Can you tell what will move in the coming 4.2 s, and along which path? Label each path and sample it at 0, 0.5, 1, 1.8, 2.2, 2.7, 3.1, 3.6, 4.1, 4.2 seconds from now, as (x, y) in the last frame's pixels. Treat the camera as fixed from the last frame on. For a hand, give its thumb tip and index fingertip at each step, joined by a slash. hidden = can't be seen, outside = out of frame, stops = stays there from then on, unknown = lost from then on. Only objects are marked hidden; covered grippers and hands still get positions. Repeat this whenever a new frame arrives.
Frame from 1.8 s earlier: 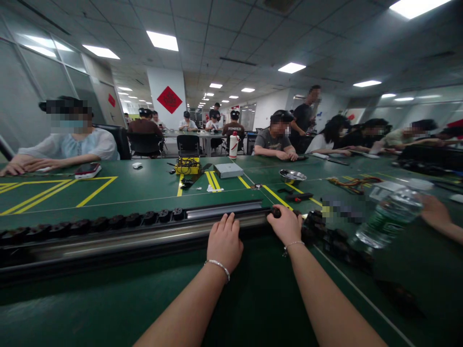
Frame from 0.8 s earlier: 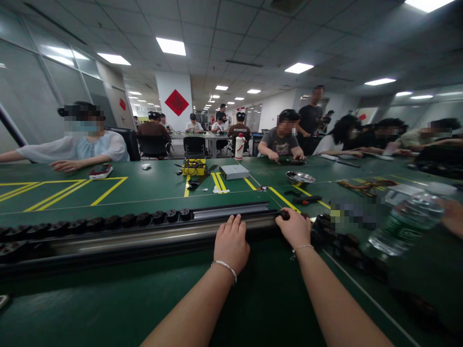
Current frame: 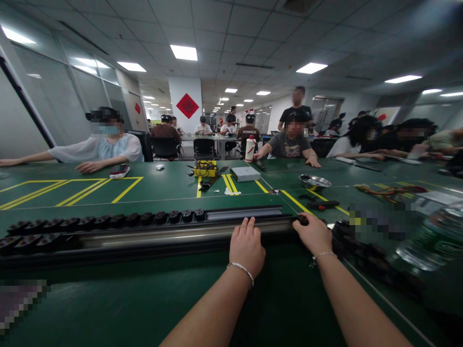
small black plastic roller block: (302, 220) (305, 219) (306, 218) (308, 219) (309, 219) (309, 219) (310, 220) stops
right hand: (297, 221)/(298, 216) (300, 221)/(300, 216) (301, 221)/(302, 213) (303, 221)/(303, 214) (305, 221)/(305, 214) (305, 220)/(306, 213) stops

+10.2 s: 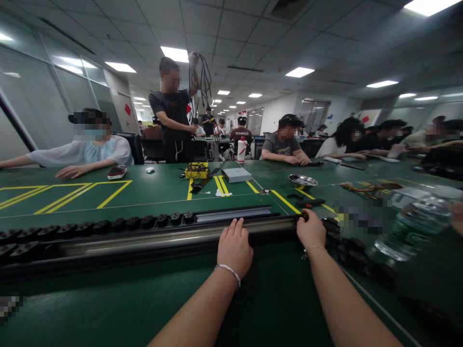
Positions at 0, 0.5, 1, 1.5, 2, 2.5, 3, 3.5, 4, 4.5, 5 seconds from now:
small black plastic roller block: (305, 216) (305, 217) (307, 217) (306, 216) (308, 217) (309, 216) (309, 216) (307, 216) (309, 216) (326, 221) (320, 221)
right hand: (302, 218)/(303, 210) (302, 218)/(303, 210) (303, 218)/(304, 210) (304, 218)/(305, 210) (304, 218)/(307, 210) (305, 217)/(307, 210) (306, 218)/(307, 210) (307, 218)/(302, 211) (307, 218)/(302, 212) (321, 221)/(322, 213) (319, 222)/(315, 215)

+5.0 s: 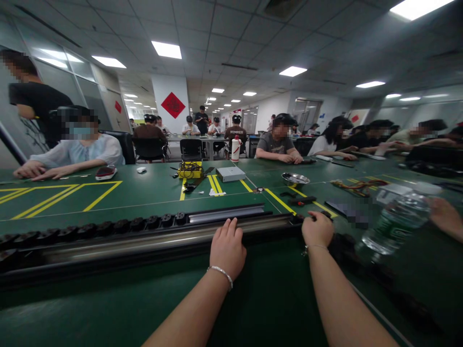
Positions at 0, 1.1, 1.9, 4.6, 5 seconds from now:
small black plastic roller block: (29, 257) (29, 257) (29, 257) (39, 257) (45, 255)
left hand: (241, 243)/(242, 233) (212, 238)/(205, 222) (129, 247)/(131, 233) (55, 252)/(49, 243) (54, 253)/(46, 241)
right hand: (310, 219)/(307, 212) (250, 223)/(247, 214) (163, 243)/(169, 227) (134, 252)/(140, 241) (133, 253)/(140, 242)

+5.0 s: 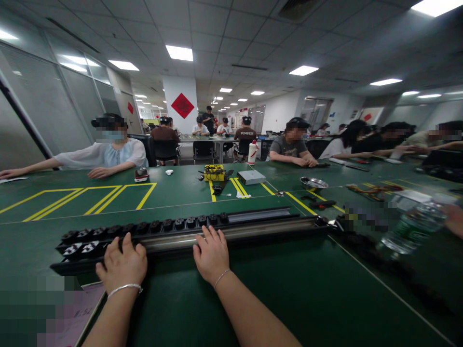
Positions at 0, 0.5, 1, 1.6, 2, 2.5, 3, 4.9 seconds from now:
left hand: (139, 244)/(128, 234) (138, 244)/(131, 234) (139, 244)/(132, 234) (139, 243)/(137, 233) (139, 243)/(137, 232) (135, 243)/(121, 234) (136, 244)/(129, 237) unknown

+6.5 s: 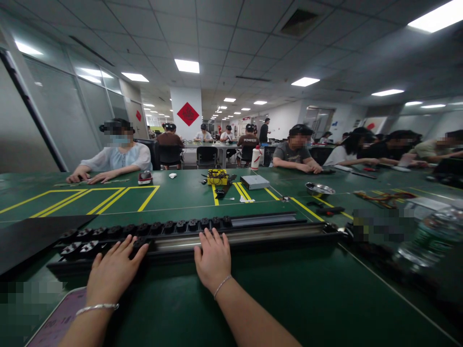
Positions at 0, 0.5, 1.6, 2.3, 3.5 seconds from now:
small black plastic roller block: (140, 246) (143, 245) (146, 245) stops
left hand: (127, 261)/(145, 245) (128, 261)/(147, 245) (132, 262)/(149, 245) (136, 260)/(148, 245) (141, 256)/(148, 245)

